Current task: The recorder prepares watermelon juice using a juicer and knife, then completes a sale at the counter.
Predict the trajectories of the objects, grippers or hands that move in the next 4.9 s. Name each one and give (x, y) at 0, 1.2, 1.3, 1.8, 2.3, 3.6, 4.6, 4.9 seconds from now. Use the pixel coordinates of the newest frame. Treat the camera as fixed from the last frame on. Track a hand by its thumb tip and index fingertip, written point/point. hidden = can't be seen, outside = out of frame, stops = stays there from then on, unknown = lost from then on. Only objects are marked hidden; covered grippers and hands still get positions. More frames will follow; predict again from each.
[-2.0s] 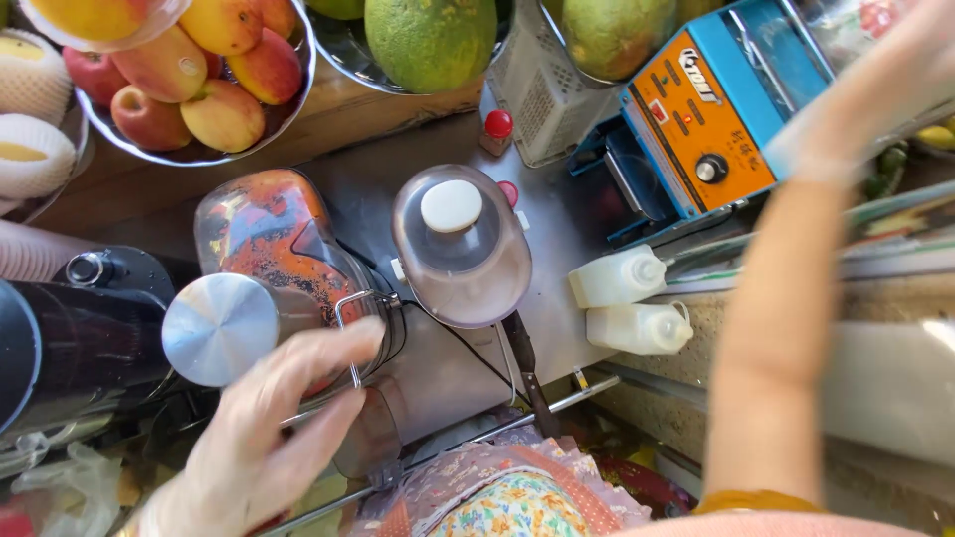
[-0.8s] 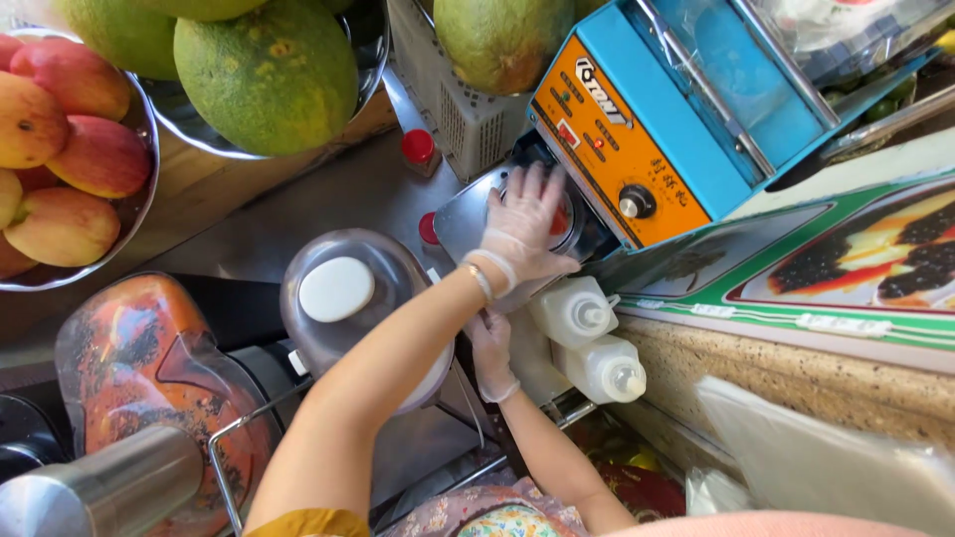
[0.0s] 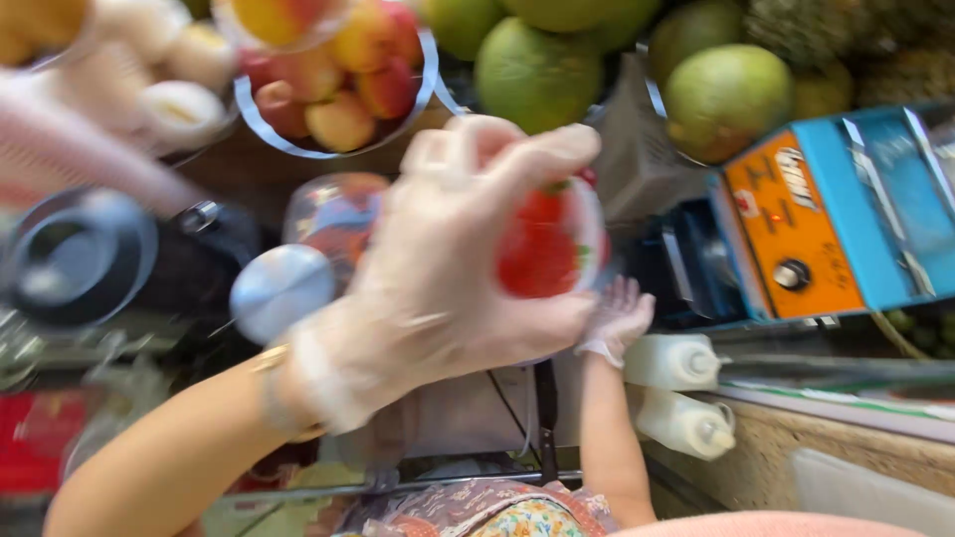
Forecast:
sealed juice cup with strawberry-print lid: (537, 239) (201, 479) (214, 467) (203, 446) stops
clear plastic carrier bag: hidden hidden hidden outside (843, 483) outside (262, 513) outside
left hand: (590, 302)/(584, 143) (190, 496)/(172, 449) (204, 478)/(187, 439) (244, 444)/(208, 393) (243, 490)/(221, 449) (660, 498)/(653, 487) outside outside
right hand: (645, 294)/(644, 278) (278, 456)/(282, 421) (260, 466)/(264, 428) (794, 508)/outside (865, 533)/outside outside outside outside

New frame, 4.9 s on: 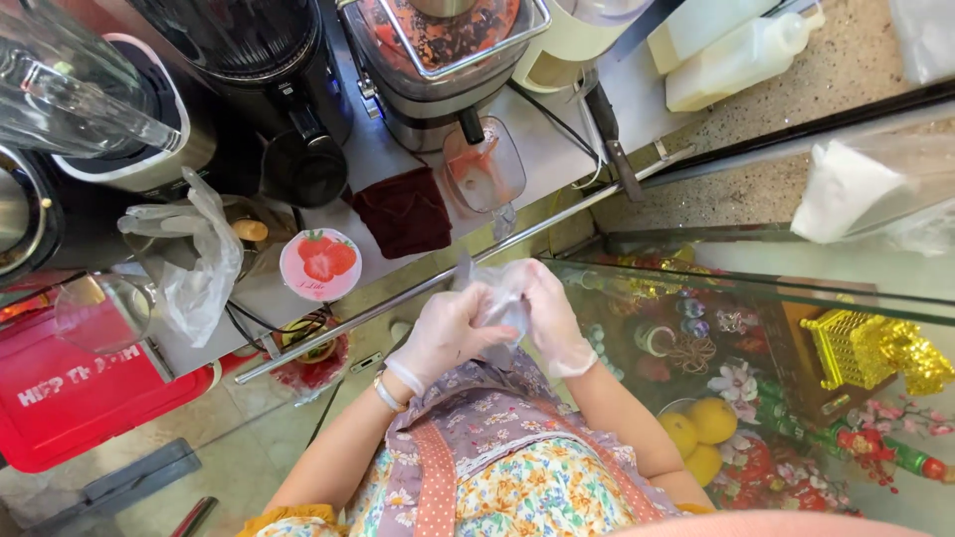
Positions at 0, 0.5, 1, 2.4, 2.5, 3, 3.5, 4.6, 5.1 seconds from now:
sealed juice cup with strawberry-print lid: (322, 264) (322, 264) (331, 241) (319, 236) (319, 236) (319, 236) (319, 236) (324, 237) (158, 348)
clear plastic carrier bag: (495, 295) (470, 276) (377, 303) (359, 258) (359, 258) (361, 261) (364, 263) (365, 265) (242, 290)
wrapped drinking straw: hidden hidden hidden hidden outside (7, 183) hidden hidden hidden
left hand: (510, 332)/(489, 308) (430, 306)/(437, 297) (352, 334)/(362, 315) outside outside (195, 276)/(34, 224) (283, 272)/(278, 265) (274, 286)/(276, 275) (128, 355)/(3, 302)
right hand: (517, 273)/(509, 278) (464, 278)/(470, 291) (357, 244)/(373, 246) (413, 250)/(409, 236) (396, 239)/(398, 222) (171, 243)/(142, 208) (341, 294)/(327, 287) (355, 250)/(354, 237) (52, 339)/(57, 345)

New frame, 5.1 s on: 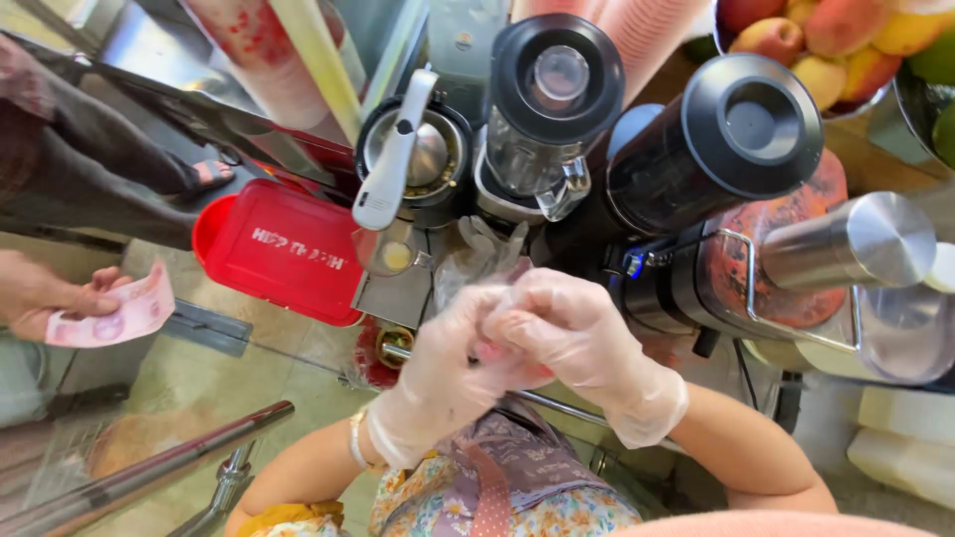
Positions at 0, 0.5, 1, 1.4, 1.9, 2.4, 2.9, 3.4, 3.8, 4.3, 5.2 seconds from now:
sealed juice cup with strawberry-print lid: (500, 351) (274, 265) (225, 274) (184, 281) (155, 234) hidden hidden hidden hidden hidden hidden
clear plastic carrier bag: (497, 328) (286, 269) (243, 281) (207, 292) (140, 241) hidden hidden hidden hidden hidden hidden
pink banknote: (116, 312) (116, 312) (27, 315) (148, 242) (479, 234) (584, 354) (530, 343) (552, 390) (553, 426) (563, 403) (568, 389)
left hand: (541, 367)/(522, 292) (232, 222)/(252, 228) (130, 279)/(141, 255) (95, 243)/(99, 234) (116, 200)/(116, 198) unknown
right hand: (508, 321)/(505, 325) (261, 196)/(239, 166) (55, 288)/(20, 306) (192, 228)/(156, 236) (597, 278)/(531, 237) (725, 410)/(661, 363) (649, 482)/(629, 464) (579, 463)/(571, 422) (581, 450)/(568, 427) (565, 420)/(560, 410) (593, 441)/(587, 436)

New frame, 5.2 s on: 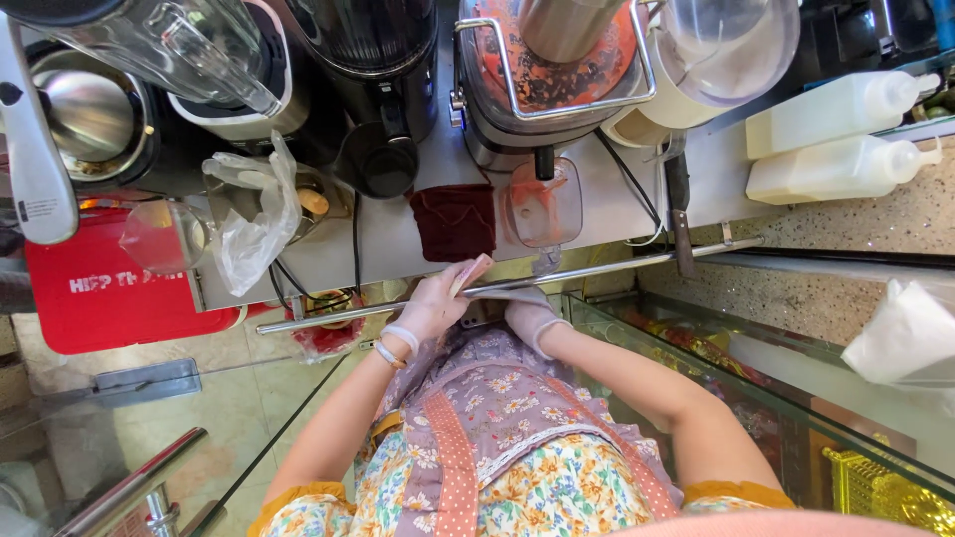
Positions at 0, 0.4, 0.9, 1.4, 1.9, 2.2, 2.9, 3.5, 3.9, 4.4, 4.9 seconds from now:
pink banknote: (472, 274) (457, 268) (436, 235) (352, 223) (351, 234) (342, 250) outside outside outside outside (20, 372)
folded stack of banknotes: hidden (470, 271) (464, 273) (412, 253) (411, 271) (407, 277) (132, 435) outside outside outside (148, 389)
left hand: (466, 296)/(471, 260) (432, 225)/(492, 235) (442, 218)/(471, 216) (370, 205)/(391, 199) (361, 229)/(400, 221) (354, 243)/(388, 224) outside/(78, 382) outside outside outside (54, 377)/(72, 300)
right hand: (513, 309)/(508, 308) (504, 308)/(506, 301) (472, 254)/(463, 239) (456, 296)/(425, 282) (437, 294)/(426, 268) (436, 262)/(435, 251) (60, 107)/outside outside outside outside (60, 364)/(30, 345)

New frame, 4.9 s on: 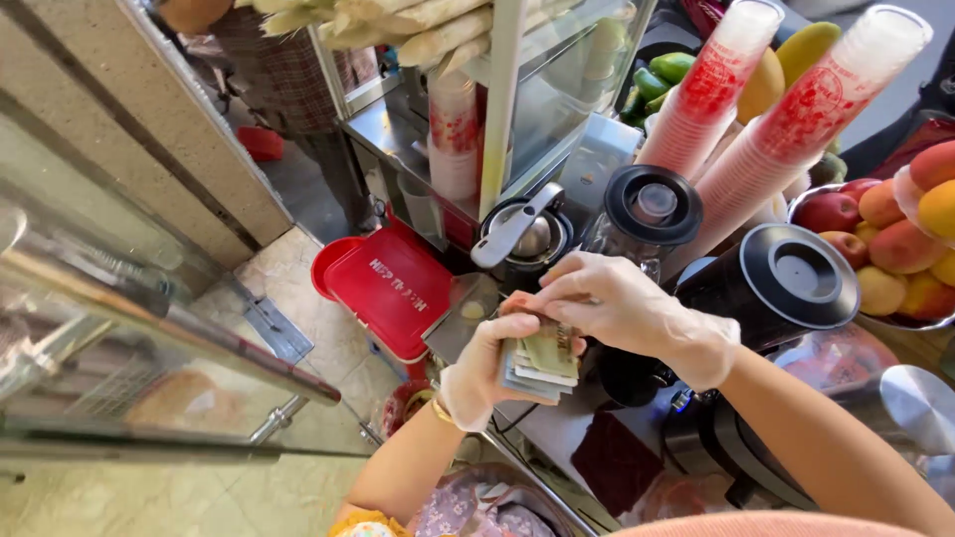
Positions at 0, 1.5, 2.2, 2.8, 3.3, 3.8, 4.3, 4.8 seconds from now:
folded stack of banknotes: (540, 359) outside outside hidden hidden hidden hidden hidden
left hand: (527, 320)/(560, 303) outside unknown
right hand: (549, 320)/(535, 302) outside outside unknown

